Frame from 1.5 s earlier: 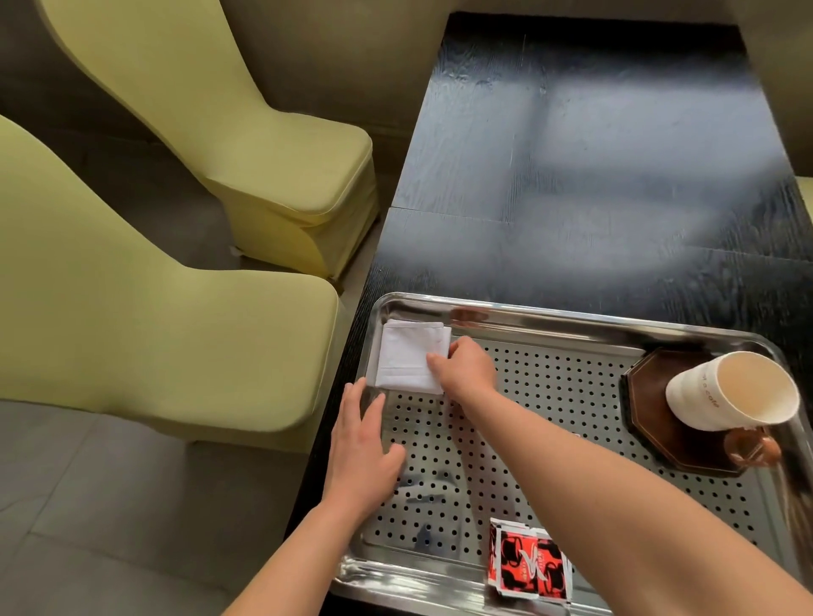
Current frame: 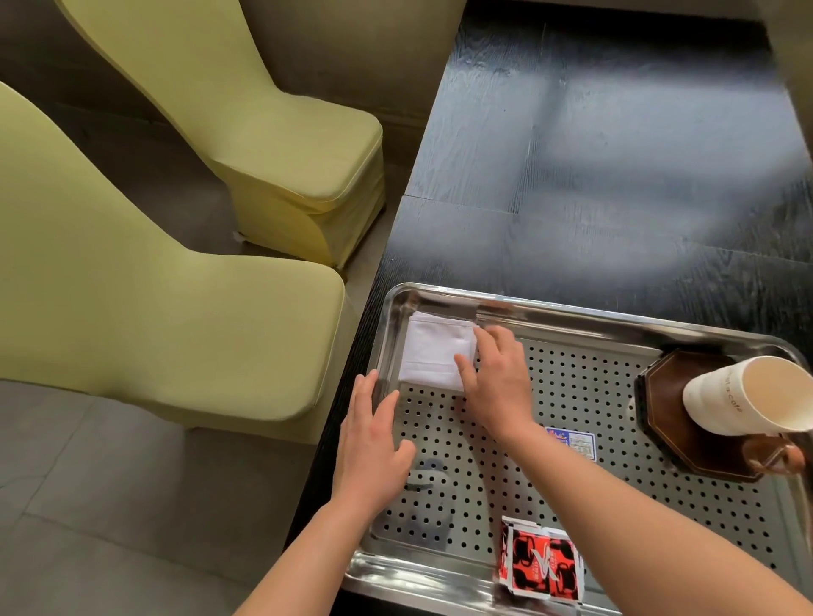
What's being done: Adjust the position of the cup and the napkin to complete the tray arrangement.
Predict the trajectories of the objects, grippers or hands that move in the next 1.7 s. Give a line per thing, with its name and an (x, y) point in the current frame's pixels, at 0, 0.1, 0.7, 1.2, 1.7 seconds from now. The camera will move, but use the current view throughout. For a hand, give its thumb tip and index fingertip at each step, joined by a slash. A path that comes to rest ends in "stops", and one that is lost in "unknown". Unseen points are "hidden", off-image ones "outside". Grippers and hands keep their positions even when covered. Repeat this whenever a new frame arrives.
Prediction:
right hand: (459, 354)/(474, 333) (462, 355)/(476, 354) (460, 344)/(473, 346) (399, 375)/(410, 326) (447, 386)/(455, 382)

